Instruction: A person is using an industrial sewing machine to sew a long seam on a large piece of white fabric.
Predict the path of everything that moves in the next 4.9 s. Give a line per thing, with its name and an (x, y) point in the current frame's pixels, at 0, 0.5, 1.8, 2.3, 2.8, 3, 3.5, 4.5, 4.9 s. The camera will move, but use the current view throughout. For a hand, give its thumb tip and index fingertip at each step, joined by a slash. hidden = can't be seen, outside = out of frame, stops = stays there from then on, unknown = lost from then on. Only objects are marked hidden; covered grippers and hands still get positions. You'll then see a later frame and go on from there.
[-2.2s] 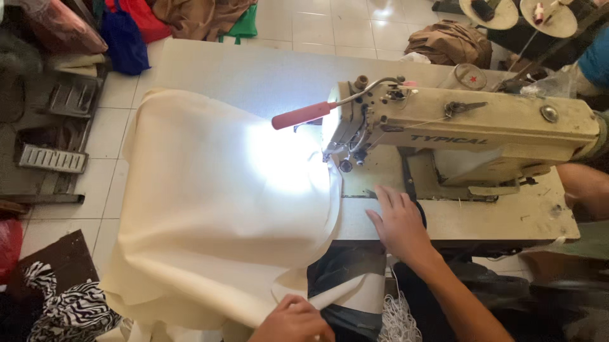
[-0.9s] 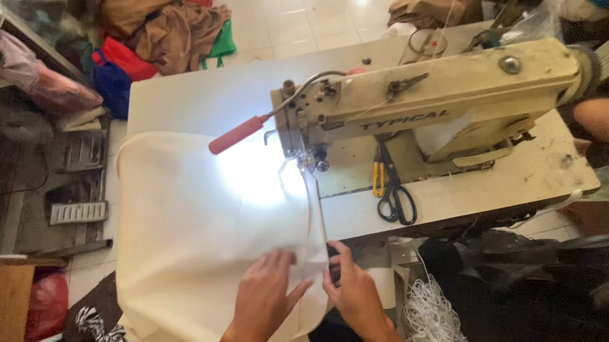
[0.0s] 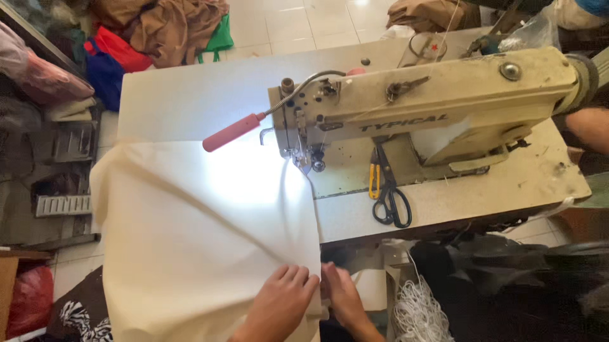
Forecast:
large white fabric: (209, 239) (210, 239) (209, 238) (203, 234) (199, 234) (199, 234) (201, 234) (204, 226) (204, 224)
left hand: (305, 293)/(308, 285) (286, 179)/(274, 150) (289, 188)/(267, 158) (297, 238)/(283, 239) (278, 234)/(281, 244) (282, 231)/(281, 245) (295, 223)/(294, 222) (291, 196)/(292, 173) (290, 188)/(291, 165)
right hand: (319, 265)/(322, 283) (303, 269)/(302, 282) (294, 284)/(291, 276) (288, 289)/(301, 292) (306, 168)/(298, 171) (303, 172)/(294, 171) (301, 207)/(297, 203) (303, 194)/(299, 191) (302, 185)/(297, 183)

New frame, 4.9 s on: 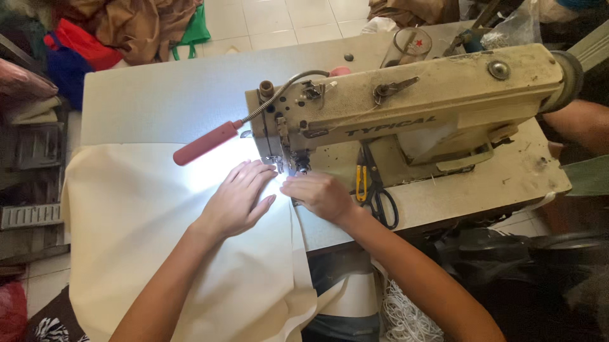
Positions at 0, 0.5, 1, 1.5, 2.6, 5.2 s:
large white fabric: (183, 242) (180, 238) (178, 243) (174, 244) (163, 297) (171, 271)
left hand: (275, 199)/(275, 175) (272, 193)/(271, 170) (269, 190)/(271, 170) (264, 191)/(267, 171) outside outside
right hand: (287, 195)/(282, 193) (286, 190)/(279, 186) (471, 87)/(465, 103) (502, 160)/(537, 136) outside (284, 252)/(273, 254)

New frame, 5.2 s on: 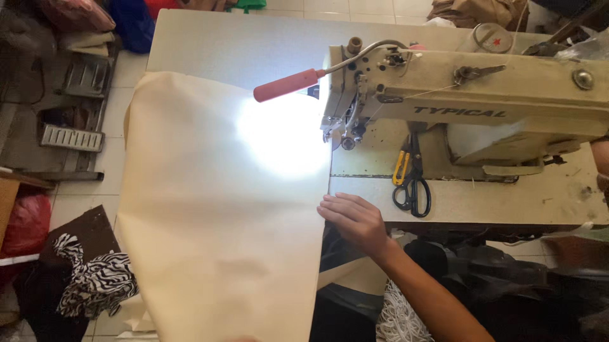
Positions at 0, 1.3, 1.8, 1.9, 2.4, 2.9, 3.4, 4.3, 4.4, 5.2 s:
large white fabric: (224, 204) (236, 177) (237, 169) (237, 171) (239, 167) (239, 165) (239, 142) (232, 136) (232, 135) (231, 140)
left hand: outside (316, 179)/(325, 152) (315, 163)/(322, 136) (315, 164)/(322, 136) (315, 168)/(320, 137) (306, 180)/(320, 152) (305, 153)/(320, 129) (312, 176)/(316, 149) (322, 208)/(311, 182) (316, 237)/(304, 246)
right hand: (327, 215)/(317, 213) (333, 181)/(332, 180) (331, 176)/(326, 171) (331, 189)/(321, 182) (334, 199)/(325, 190) (344, 215)/(328, 208) (333, 186)/(328, 183) (334, 201)/(327, 192) (336, 192)/(328, 188) (333, 198)/(326, 196)

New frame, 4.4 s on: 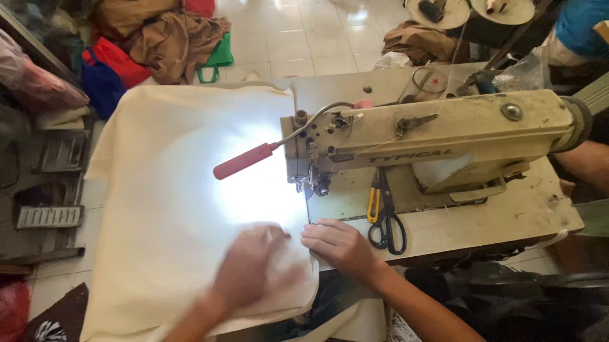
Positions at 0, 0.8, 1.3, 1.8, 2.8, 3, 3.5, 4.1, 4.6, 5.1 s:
large white fabric: (200, 207) (199, 213) (199, 213) (202, 213) (199, 190) (199, 182) (200, 166) (193, 170) (197, 169) (206, 170)
left hand: (301, 263)/(286, 238) (297, 297)/(286, 308) (322, 336)/(294, 318) (265, 262)/(272, 222) (278, 250)/(292, 215) (279, 237)/(293, 203) (277, 219)/(291, 188) (291, 268)/(281, 262) (290, 262)/(284, 259) (296, 252)/(295, 249)
right hand: (310, 246)/(303, 242) (308, 253)/(301, 253) (314, 274)/(303, 271) (318, 274)/(305, 273) (312, 240)/(302, 237) (307, 230)/(300, 226) (306, 222)/(298, 217) (298, 238)/(294, 230) (299, 237)/(296, 239) (308, 253)/(304, 250)

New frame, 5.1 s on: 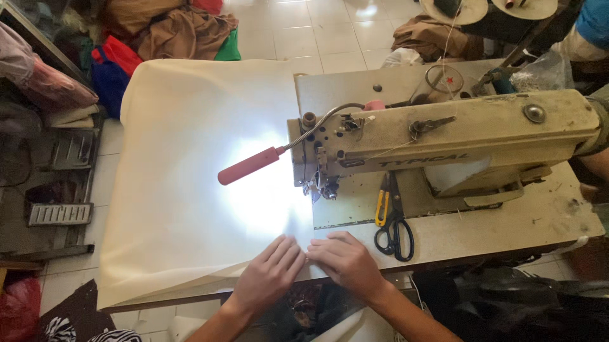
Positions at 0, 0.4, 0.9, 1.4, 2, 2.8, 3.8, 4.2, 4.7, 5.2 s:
large white fabric: (207, 173) (208, 176) (202, 166) (199, 165) (200, 165) (199, 166) (197, 164) (195, 168) (199, 164) (200, 168)
yellow thread snips: (382, 205) (382, 205) (382, 205) (382, 205) (382, 205) (382, 205) (382, 205) (382, 205) (362, 198) (345, 192)
left hand: (300, 258)/(298, 255) (301, 255)/(300, 249) (297, 225)/(298, 218) (297, 210)/(299, 202) (297, 210)/(299, 202) (297, 206)/(299, 199) (291, 205)/(300, 194) (290, 205)/(299, 196) (304, 213)/(305, 204) (310, 214)/(309, 203)
right hand: (312, 258)/(308, 256) (315, 251)/(310, 249) (315, 222)/(306, 219) (316, 213)/(306, 207) (316, 211)/(308, 204) (316, 210)/(308, 200) outside/(581, 69) (542, 190)/(583, 149) (358, 205)/(367, 192) (352, 199)/(343, 189)

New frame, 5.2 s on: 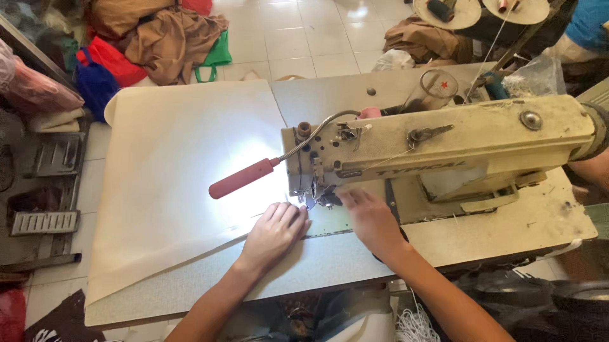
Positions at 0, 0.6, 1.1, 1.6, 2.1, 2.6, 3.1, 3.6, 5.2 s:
large white fabric: (190, 176) (189, 176) (188, 178) (187, 179) (184, 178) (184, 180) (183, 181) (183, 180) (192, 282)
yellow thread snips: (341, 198) (329, 202) (329, 200) (329, 202) (328, 201) (328, 201) (329, 200) (331, 198) (361, 208)
left hand: (306, 222)/(304, 210) (304, 222)/(304, 209) (302, 223)/(304, 211) (301, 223)/(303, 210) (301, 223)/(303, 211) (301, 224)/(303, 212) (302, 224)/(303, 212) (306, 225)/(300, 213) outside
right hand: (348, 205)/(339, 195) (335, 201)/(346, 209) (335, 196)/(346, 205) (326, 198)/(337, 204) (329, 203)/(341, 209) (331, 201)/(343, 208) (332, 195)/(339, 199) (336, 194)/(333, 196) (303, 324)/(306, 318)

